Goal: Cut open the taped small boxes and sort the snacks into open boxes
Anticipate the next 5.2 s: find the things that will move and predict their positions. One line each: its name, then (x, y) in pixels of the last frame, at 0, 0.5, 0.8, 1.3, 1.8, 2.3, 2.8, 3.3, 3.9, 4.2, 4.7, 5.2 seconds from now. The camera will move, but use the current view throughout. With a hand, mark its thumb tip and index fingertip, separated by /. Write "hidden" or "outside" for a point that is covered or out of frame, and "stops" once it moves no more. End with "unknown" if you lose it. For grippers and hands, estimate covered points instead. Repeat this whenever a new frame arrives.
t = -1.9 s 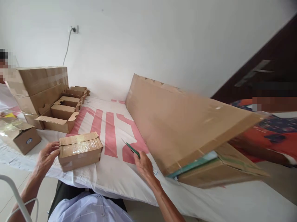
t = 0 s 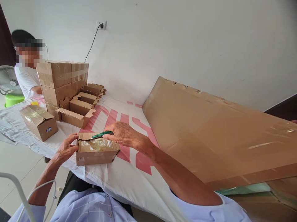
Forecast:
green utility knife: (101, 134) (107, 136) (110, 137) (146, 135) (140, 155) (157, 161) stops
small taped cardboard box: (97, 149) (99, 149) (101, 149) (104, 148) (106, 149) (108, 149) (105, 148) (108, 145) (106, 148) stops
left hand: (79, 147)/(84, 139) (77, 147)/(83, 139) (78, 147)/(84, 139) (81, 145)/(86, 137) (81, 146)/(86, 131) (86, 139)/(87, 131) (92, 142)/(85, 131) (76, 134)/(78, 124) (88, 149)/(85, 128) (89, 156)/(86, 129) stops
right hand: (104, 135)/(108, 142) (109, 136)/(115, 143) (111, 138)/(112, 143) (143, 136)/(143, 140) (137, 155)/(136, 151) (111, 148)/(109, 137) (110, 162)/(108, 159) (112, 152)/(110, 149) (117, 145)/(116, 142) (109, 148)/(112, 137) (125, 143)/(123, 134) (110, 146)/(110, 146)

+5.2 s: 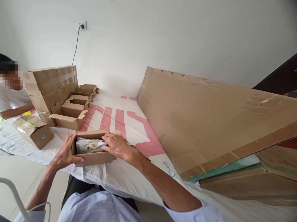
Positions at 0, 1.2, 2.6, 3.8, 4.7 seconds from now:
small taped cardboard box: (94, 149) (107, 147) stops
white Super Meal snack pouches: (91, 146) (95, 128) (96, 128) (90, 118) (91, 117)
left hand: (84, 158)/(79, 132) (80, 136)/(82, 123) (85, 125)/(85, 117) (84, 126)/(82, 128) (85, 124)/(82, 126)
right hand: (104, 146)/(104, 146) (105, 118)/(109, 122) (91, 111)/(98, 116) (99, 122)/(98, 123) (100, 120)/(97, 120)

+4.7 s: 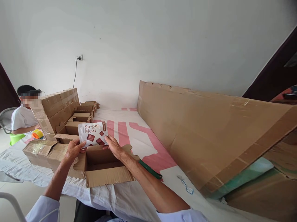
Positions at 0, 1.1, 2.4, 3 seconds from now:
white Super Meal snack pouches: (93, 134) (95, 130) (125, 124) (130, 127)
small taped cardboard box: (59, 158) (59, 158) (64, 163) (63, 172)
left hand: (89, 141)/(87, 143) (92, 136)/(89, 137) (80, 149)/(80, 155) (74, 153)/(73, 156)
right hand: (103, 136)/(101, 137) (105, 131)/(102, 133) (127, 133)/(125, 129) (131, 135)/(130, 134)

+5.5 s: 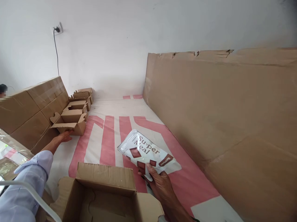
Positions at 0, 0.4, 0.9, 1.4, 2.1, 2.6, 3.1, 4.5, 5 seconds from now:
green utility knife: outside outside outside outside outside hidden hidden (161, 213) (160, 213)
small taped cardboard box: (104, 199) (104, 199) (104, 199) (104, 199) (75, 170) (58, 157) (63, 138) (52, 150) (52, 150)
white Super Meal snack pouches: (148, 154) (148, 155) (148, 154) (148, 155) (105, 145) (76, 136) hidden hidden hidden
left hand: (73, 138)/(73, 134) (75, 138)/(75, 133) (75, 136)/(75, 131) (81, 143)/(83, 139) (65, 149)/(68, 151) (55, 175)/(64, 162) (63, 148)/(64, 148) (9, 200)/(13, 190) (42, 208)/(42, 204)
right hand: (145, 163)/(145, 158) (145, 164)/(143, 157) (143, 164)/(143, 155) (142, 165)/(142, 158) (108, 157)/(110, 154) (80, 143)/(81, 142) (81, 135)/(80, 132) (161, 204)/(157, 195) (161, 203)/(158, 194)

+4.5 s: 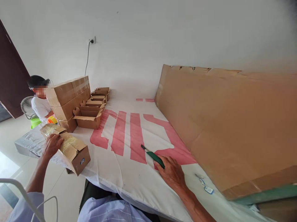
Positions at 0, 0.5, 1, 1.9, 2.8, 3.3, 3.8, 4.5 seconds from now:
green utility knife: (154, 157) (154, 157) (154, 157) (155, 158) (160, 153) (132, 145) (121, 136) (109, 145)
small taped cardboard box: (73, 154) (95, 155) (106, 156) (108, 153) (108, 153) (107, 153) (103, 150) (104, 152)
left hand: (62, 139)/(61, 137) (83, 143)/(81, 144) (89, 149)/(90, 147) (92, 148)/(95, 145) (92, 143)/(94, 141) (91, 144)/(93, 140) (89, 148)/(90, 143) (88, 153)/(90, 146)
right hand: (156, 161)/(154, 158) (156, 160)/(155, 158) (144, 154)/(143, 148) (159, 162)/(159, 160) (163, 158)/(162, 157) (132, 152)/(129, 151) (127, 140)/(124, 141) (113, 145)/(114, 149)

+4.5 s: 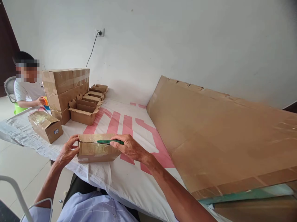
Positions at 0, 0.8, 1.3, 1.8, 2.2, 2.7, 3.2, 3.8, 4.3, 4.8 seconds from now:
green utility knife: (109, 142) (102, 139) (117, 136) (131, 133) (140, 132) (125, 137) (143, 141) (145, 149) (149, 161) (149, 161)
left hand: (82, 147)/(84, 141) (81, 148)/(84, 143) (81, 146)/(85, 141) (81, 145)/(85, 139) (83, 145)/(86, 139) (84, 147)/(87, 135) (83, 145)/(86, 134) (86, 147)/(83, 130) stops
right hand: (111, 142)/(110, 147) (103, 140)/(109, 146) unknown

